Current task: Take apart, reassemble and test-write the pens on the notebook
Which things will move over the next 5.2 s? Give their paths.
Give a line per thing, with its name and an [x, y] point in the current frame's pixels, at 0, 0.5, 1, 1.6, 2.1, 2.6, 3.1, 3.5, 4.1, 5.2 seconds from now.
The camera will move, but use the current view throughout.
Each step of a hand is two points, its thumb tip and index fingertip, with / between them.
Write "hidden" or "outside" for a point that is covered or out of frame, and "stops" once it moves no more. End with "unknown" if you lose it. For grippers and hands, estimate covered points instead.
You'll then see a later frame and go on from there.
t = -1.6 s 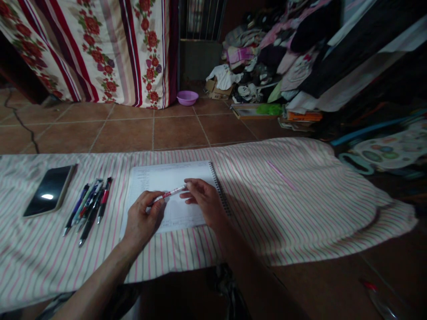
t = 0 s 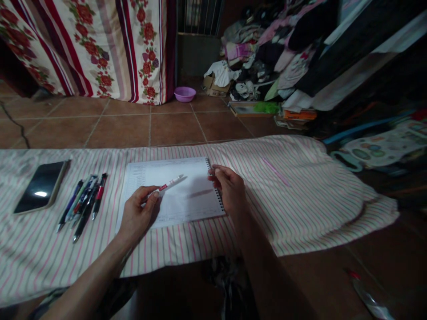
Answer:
white pen with red band: [165, 187] [174, 188] [179, 181] [171, 185] [171, 185] [176, 184] [177, 183] [177, 185] stops
left hand: [158, 194]/[160, 190] [170, 195]/[171, 189] [160, 191]/[163, 185] [163, 195]/[163, 189] [161, 194]/[161, 189] [166, 196]/[168, 191] stops
right hand: [215, 169]/[212, 167] [189, 178]/[188, 180] [198, 172]/[198, 174] [190, 173]/[186, 172] [189, 174]/[188, 172] [181, 178]/[180, 174] [179, 180]/[178, 178] [187, 174]/[185, 173] [193, 171]/[189, 170] [191, 173]/[190, 170]

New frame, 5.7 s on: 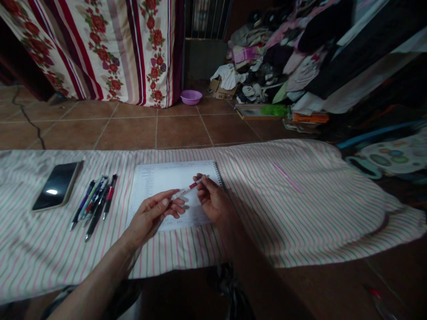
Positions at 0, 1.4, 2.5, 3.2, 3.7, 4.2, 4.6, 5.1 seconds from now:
white pen with red band: [189, 188] [193, 188] [192, 192] [186, 193] [204, 186] [198, 187] [195, 197] [197, 201]
left hand: [172, 201]/[180, 192] [186, 206]/[191, 191] [184, 211]/[192, 195] [188, 214]/[193, 200] [184, 221]/[194, 214] [179, 224]/[186, 216] [178, 236]/[185, 227] [179, 242]/[184, 231]
right hand: [201, 176]/[200, 176] [200, 172]/[198, 176] [197, 175]/[192, 176] [185, 191]/[180, 177] [189, 184]/[187, 181] [187, 187]/[187, 192] [183, 196]/[182, 202] [184, 202]/[184, 206]

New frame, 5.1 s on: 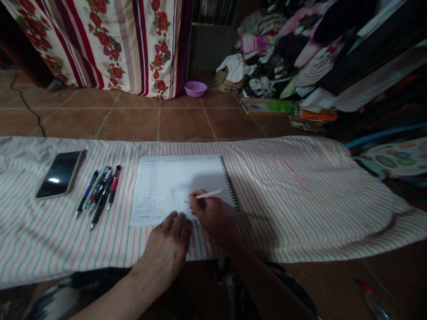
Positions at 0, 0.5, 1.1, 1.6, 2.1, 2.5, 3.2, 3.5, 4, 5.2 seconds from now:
white pen with red band: [203, 196] [205, 192] [205, 192] [224, 184] [251, 180] [309, 172] [302, 170] [297, 174] stops
red and black pen: [113, 187] [113, 187] [113, 187] [113, 187] [113, 187] [113, 187] [113, 187] [113, 187] [113, 187] [119, 177]
left hand: [185, 234]/[189, 225] [186, 232]/[191, 224] [187, 229]/[191, 223] [189, 225]/[189, 225] [190, 223]/[188, 226] [190, 224]/[188, 225] [191, 221]/[190, 220] [191, 220]/[191, 220] [187, 220]/[188, 221] [125, 185]/[124, 183]
right hand: [190, 195]/[189, 200] [194, 192]/[192, 199] [194, 194]/[192, 200] [213, 182]/[208, 195] [239, 183]/[240, 180] [302, 179]/[304, 175] [302, 175]/[301, 174] [300, 174]/[297, 173] [242, 167]/[237, 162] [177, 193]/[167, 190]

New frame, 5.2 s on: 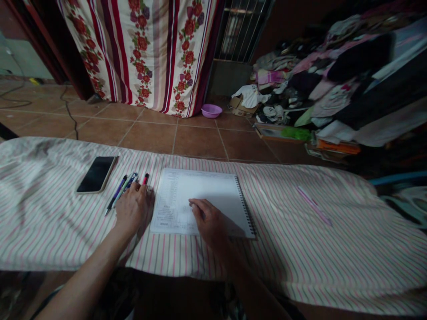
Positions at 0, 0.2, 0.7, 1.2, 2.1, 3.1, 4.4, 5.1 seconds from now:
red and black pen: [144, 184] [148, 185] [164, 186] [193, 208] [183, 193] [197, 199] [189, 200] [185, 193]
left hand: [150, 191]/[147, 190] [148, 191]/[147, 185] [161, 191]/[164, 184] [195, 207]/[197, 199] [183, 194]/[185, 190] [190, 206]/[195, 200] [177, 203]/[189, 194] [183, 194]/[182, 190]
right hand: [196, 206]/[187, 202] [196, 204]/[188, 201] [204, 202]/[197, 197] [208, 194]/[202, 192] [204, 195]/[198, 197] [214, 191]/[201, 196] [204, 196]/[195, 198] [193, 206]/[193, 201]

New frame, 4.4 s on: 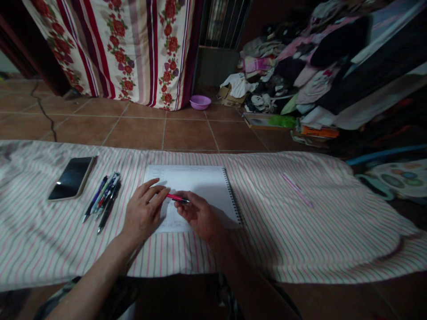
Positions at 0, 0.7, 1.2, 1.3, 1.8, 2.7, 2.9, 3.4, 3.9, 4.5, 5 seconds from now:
red and black pen: [173, 197] [168, 190] [167, 193] [171, 196] [175, 196] [176, 197] stops
left hand: [161, 201]/[173, 191] [166, 192]/[165, 187] [168, 199]/[169, 194] [169, 203]/[174, 196] [175, 203]/[176, 196] stops
right hand: [188, 191]/[179, 194] [176, 203]/[178, 197] [182, 194]/[179, 192] [187, 190]/[184, 187] [187, 191]/[185, 188] [187, 190]/[189, 192] [188, 191]/[187, 189] [189, 190]/[190, 191] stops

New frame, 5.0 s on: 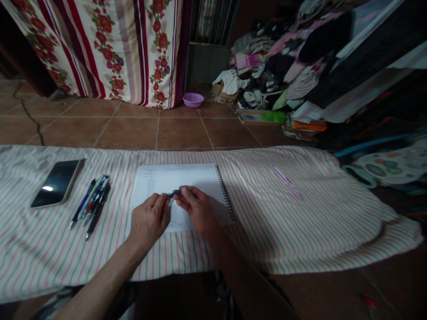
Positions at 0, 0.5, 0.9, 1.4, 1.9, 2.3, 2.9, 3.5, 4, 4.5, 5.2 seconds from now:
red and black pen: [169, 196] [170, 197] [169, 196] [166, 194] [163, 192] [164, 192] [164, 193] [168, 193] [175, 192] [170, 189] [164, 188]
small metal pen tip cone: hidden [180, 190] [181, 190] [185, 190] [175, 200] stops
left hand: [169, 203]/[168, 198] [170, 203]/[168, 200] [169, 203]/[167, 199] [165, 200]/[163, 197] [162, 198]/[161, 195] [162, 198]/[161, 195] [163, 198]/[162, 196] [167, 199]/[167, 193] [171, 201]/[173, 191] [180, 212]/[184, 205] [161, 190]/[163, 191]
right hand: [183, 188]/[182, 189] [187, 185]/[184, 188] [188, 185]/[185, 187] [187, 188]/[183, 188] [177, 201]/[173, 201] [176, 199]/[172, 197] [184, 194]/[180, 191] [184, 188]/[182, 188] [181, 190]/[183, 189] [189, 184]/[191, 185] [185, 186]/[186, 187]

